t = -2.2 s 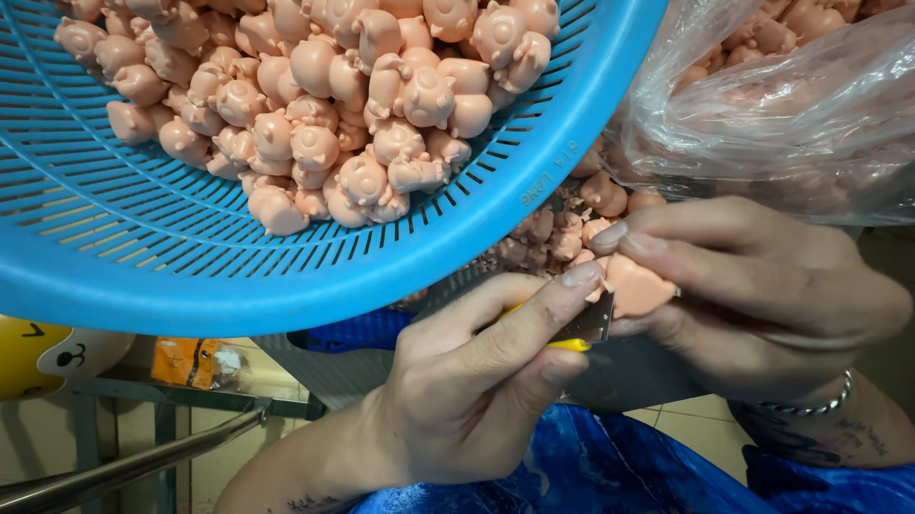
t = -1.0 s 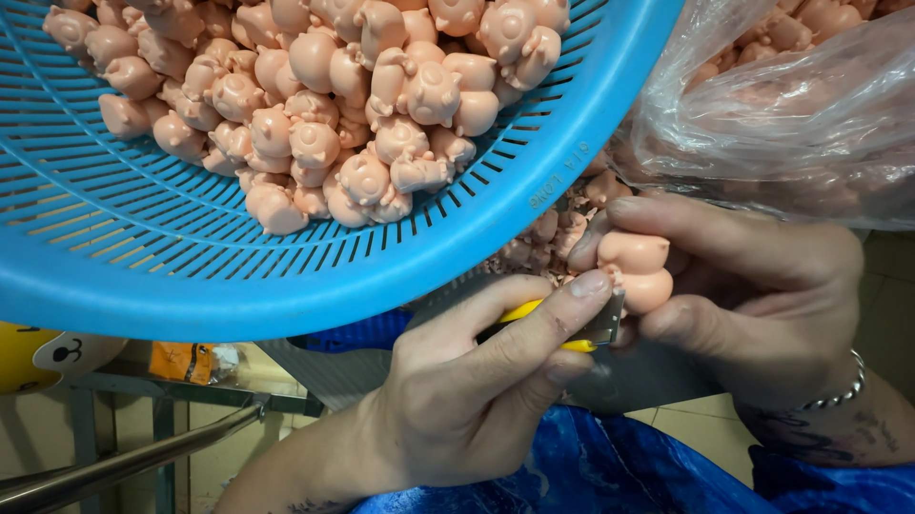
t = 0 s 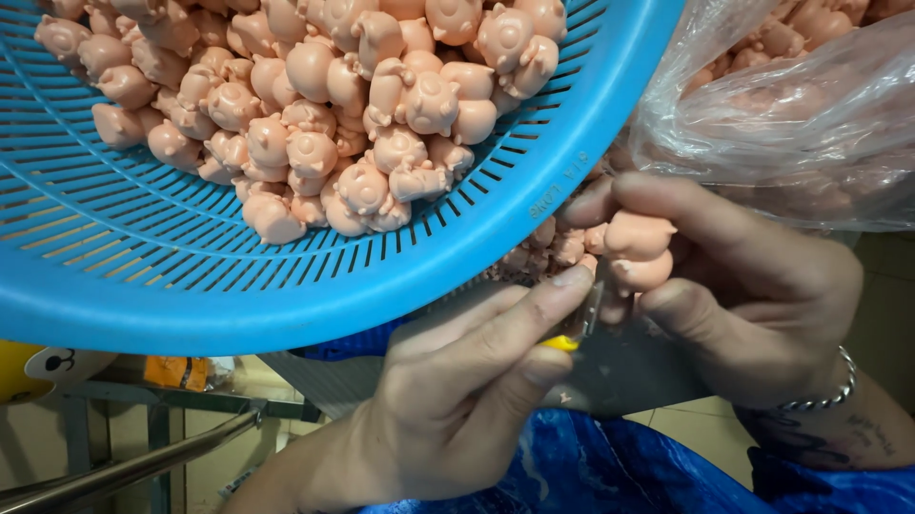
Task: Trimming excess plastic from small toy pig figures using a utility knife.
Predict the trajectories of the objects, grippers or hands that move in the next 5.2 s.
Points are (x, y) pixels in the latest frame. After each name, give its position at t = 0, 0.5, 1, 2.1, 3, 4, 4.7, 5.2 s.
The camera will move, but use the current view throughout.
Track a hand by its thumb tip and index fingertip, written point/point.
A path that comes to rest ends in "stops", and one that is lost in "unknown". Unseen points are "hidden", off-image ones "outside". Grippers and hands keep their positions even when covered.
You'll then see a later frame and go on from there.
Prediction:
yellow utility knife: (572, 328) (578, 344) (574, 324) (560, 302) (550, 312) (559, 316) (529, 342) (531, 352)
pink toy pig: (639, 251) (614, 257) (623, 254) (624, 230) (422, 19) stops
pink toy pig: hidden hidden hidden hidden hidden (605, 266) (592, 293) (595, 307)
left hand: (564, 358)/(581, 284) (563, 375)/(586, 292) (566, 354)/(575, 287) (548, 331)/(556, 260) (544, 343)/(544, 260) (552, 346)/(557, 266) (606, 377)/(542, 240) (593, 354)/(569, 293)
right hand: (646, 305)/(624, 191) (635, 305)/(617, 202) (626, 307)/(631, 198) (632, 284)/(634, 172) (610, 253)/(588, 196) (616, 288)/(607, 232) (620, 310)/(640, 288) (614, 271)/(604, 266)

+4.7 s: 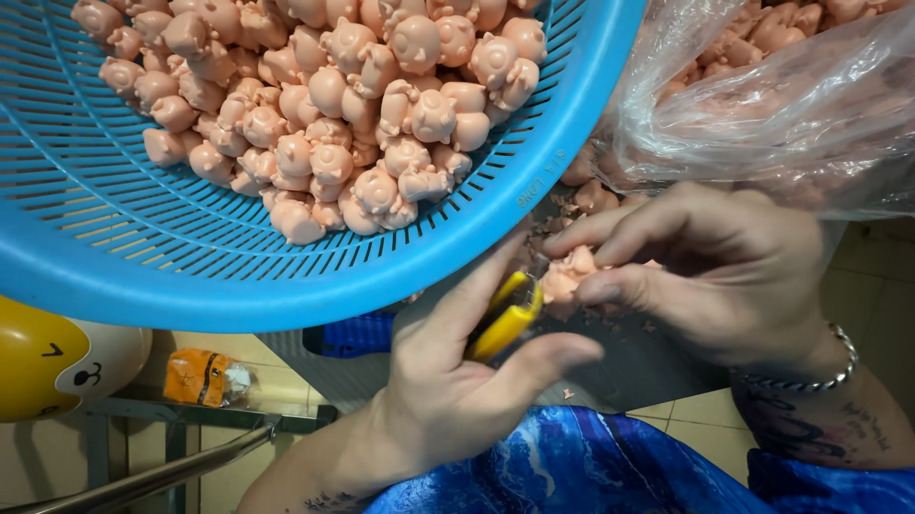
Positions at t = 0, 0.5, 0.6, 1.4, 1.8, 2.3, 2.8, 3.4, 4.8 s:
yellow utility knife: (510, 314) (514, 326) (510, 324) (553, 322) (554, 320) (557, 318) (547, 308) (554, 317) (554, 309)
pink toy pig: (569, 276) (570, 286) (567, 282) (604, 272) (601, 280) (600, 280) (598, 277) (601, 270) (595, 266)
left hand: (580, 343)/(518, 224) (569, 326)/(545, 272) (564, 326)/(544, 271) (559, 348)/(543, 252) (562, 345)/(552, 257) (565, 342)/(556, 258) (557, 331)/(543, 250) (563, 341)/(546, 247) (557, 336)/(554, 245)
right hand: (595, 290)/(610, 268) (588, 255)/(579, 252) (587, 247)/(574, 242) (609, 317)/(614, 236) (605, 311)/(601, 245) (597, 308)/(597, 248) (599, 306)/(593, 243) (620, 320)/(590, 224) (615, 305)/(591, 217)

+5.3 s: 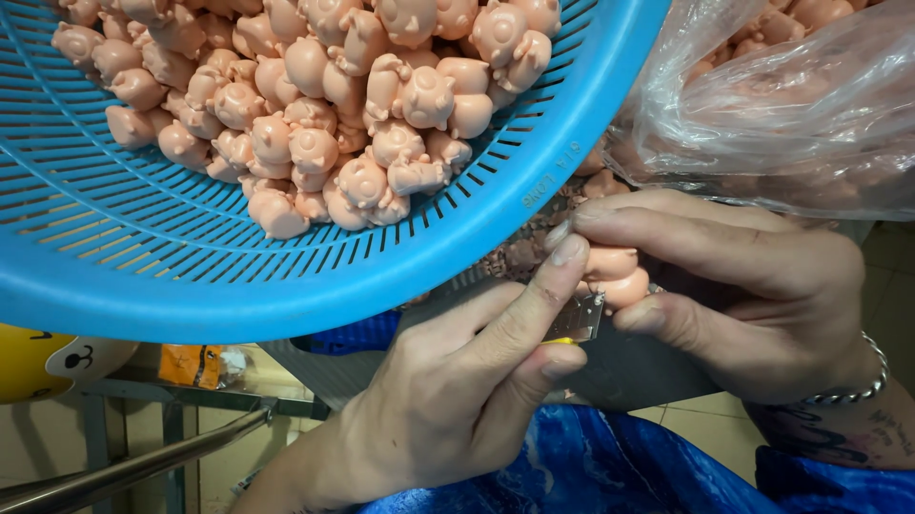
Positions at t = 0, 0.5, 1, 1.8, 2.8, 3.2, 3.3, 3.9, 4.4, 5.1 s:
yellow utility knife: (573, 324) (570, 323) (543, 328) (523, 354) (572, 327) stops
pink toy pig: (615, 276) (612, 268) (630, 236) hidden hidden hidden hidden hidden hidden hidden
pink toy pig: hidden hidden hidden hidden (629, 271) (623, 279) (624, 280) (624, 286) (631, 252) (626, 269)
left hand: (574, 358)/(580, 258) (569, 356)/(574, 261) (562, 365)/(543, 245) (548, 397)/(539, 304) (575, 363)/(570, 266) (574, 362)/(575, 280) (572, 360)/(576, 282) (573, 355)/(586, 292) (572, 355)/(576, 272) (571, 350)/(590, 292)
right hand: (630, 319)/(607, 224) (633, 318)/(595, 213) (656, 290)/(622, 187) (549, 275)/(551, 247) (622, 324)/(640, 221) (612, 332)/(628, 241) (612, 329)/(626, 240) (610, 332)/(636, 253) (648, 319)/(640, 202) (637, 328)/(614, 221)

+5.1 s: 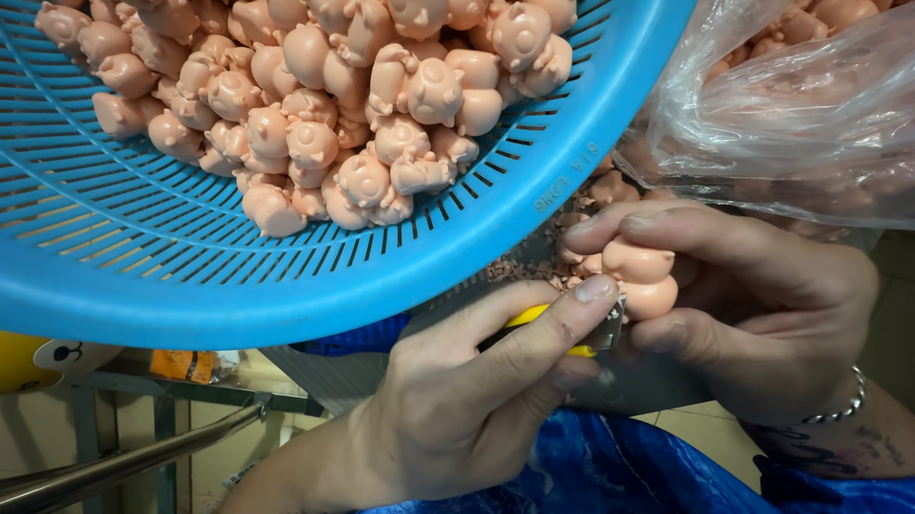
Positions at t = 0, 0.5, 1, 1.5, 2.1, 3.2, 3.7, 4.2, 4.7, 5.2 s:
yellow utility knife: (589, 337) (588, 334) (581, 320) (559, 333) (507, 338) (567, 313) (580, 320) (578, 318) (591, 330) (588, 326)
pink toy pig: (639, 277) (634, 279) (646, 254) (644, 260) hidden hidden hidden hidden hidden hidden
pink toy pig: hidden hidden hidden hidden hidden (637, 261) (631, 277) (626, 278) (639, 265) (634, 268)
left hand: (583, 361)/(607, 302) (580, 363)/(602, 304) (573, 352)/(584, 287) (580, 376)/(572, 253) (537, 366)/(521, 265) (573, 348)/(571, 258) (579, 357)/(582, 278) (573, 353)/(584, 281) (591, 360)/(605, 287) (587, 349)/(607, 285)
right hand: (650, 338)/(627, 227) (636, 329)/(623, 234) (647, 310)/(632, 199) (663, 311)/(633, 196) (697, 186)/(666, 147) (645, 318)/(635, 236) (610, 327)/(618, 234) (613, 316)/(616, 230) (682, 290)/(637, 213) (677, 286)/(639, 215)

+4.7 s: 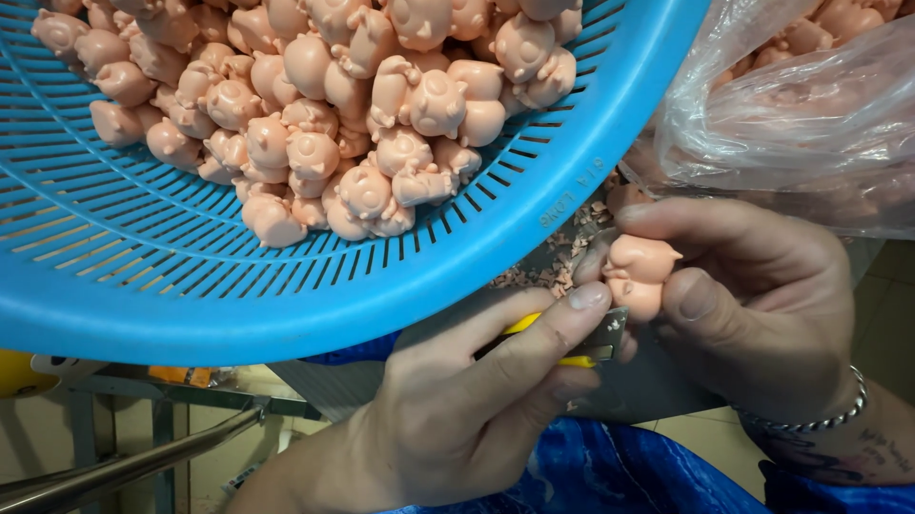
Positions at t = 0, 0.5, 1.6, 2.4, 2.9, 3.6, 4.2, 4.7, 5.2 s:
yellow utility knife: (589, 344) (586, 340) (575, 333) (544, 350) (553, 333) (567, 331) (572, 338) (572, 343) (558, 335)
pink toy pig: hidden hidden hidden hidden (631, 241) (629, 253) (630, 289) (631, 300) (634, 261)
left hand: (589, 373)/(603, 301) (585, 362)/(605, 299) (567, 357)/(584, 297) (540, 376)/(549, 296) (553, 362)/(563, 286) (565, 363)/(574, 281) (574, 369)/(575, 289) (569, 371)/(581, 300) (563, 363)/(565, 291)
right hand: (681, 301)/(635, 222) (675, 296)/(638, 223) (650, 299)/(632, 221) (618, 334)/(577, 289) (667, 267)/(646, 203) (666, 294)/(664, 183) (620, 345)/(631, 252) (639, 339)/(636, 277) (646, 303)/(643, 213)

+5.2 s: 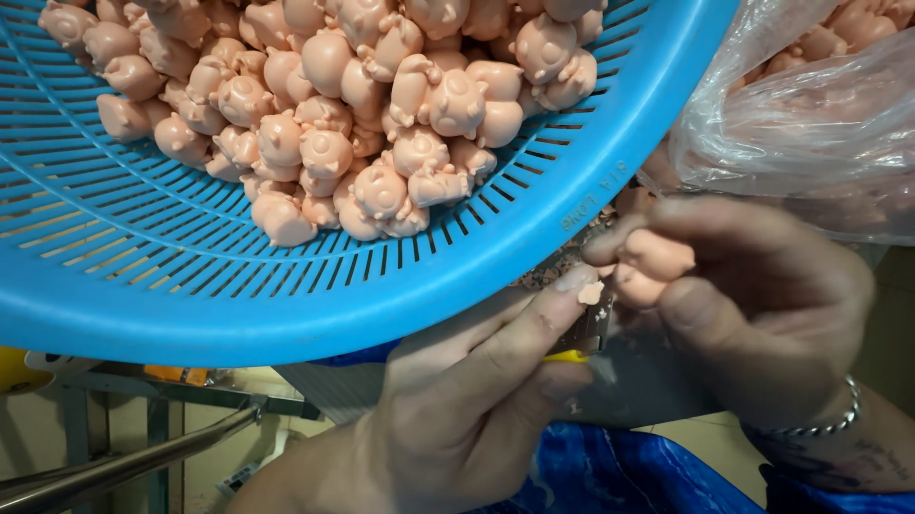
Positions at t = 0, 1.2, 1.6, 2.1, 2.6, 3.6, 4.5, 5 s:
yellow utility knife: (579, 343) (596, 346) (591, 340) (574, 356) (556, 355) (557, 365) (589, 346) (585, 343)
pink toy pig: (650, 267) (642, 291) (639, 288) (707, 259) hidden hidden hidden hidden
pink toy pig: hidden hidden hidden hidden hidden (651, 294) (639, 292) (623, 302)
left hand: (584, 371)/(587, 298) (589, 371)/(617, 316) (583, 363)/(604, 313) (573, 385)/(583, 315) (570, 394)/(564, 299) (584, 407)/(597, 284) (590, 377)/(598, 297) (584, 368)/(597, 301)
right hand: (662, 310)/(660, 218) (666, 316)/(652, 237) (649, 325)/(645, 247) (733, 288)/(683, 197) (627, 259)/(618, 201) (658, 359)/(633, 253) (637, 347)/(656, 265) (632, 358)/(651, 295)

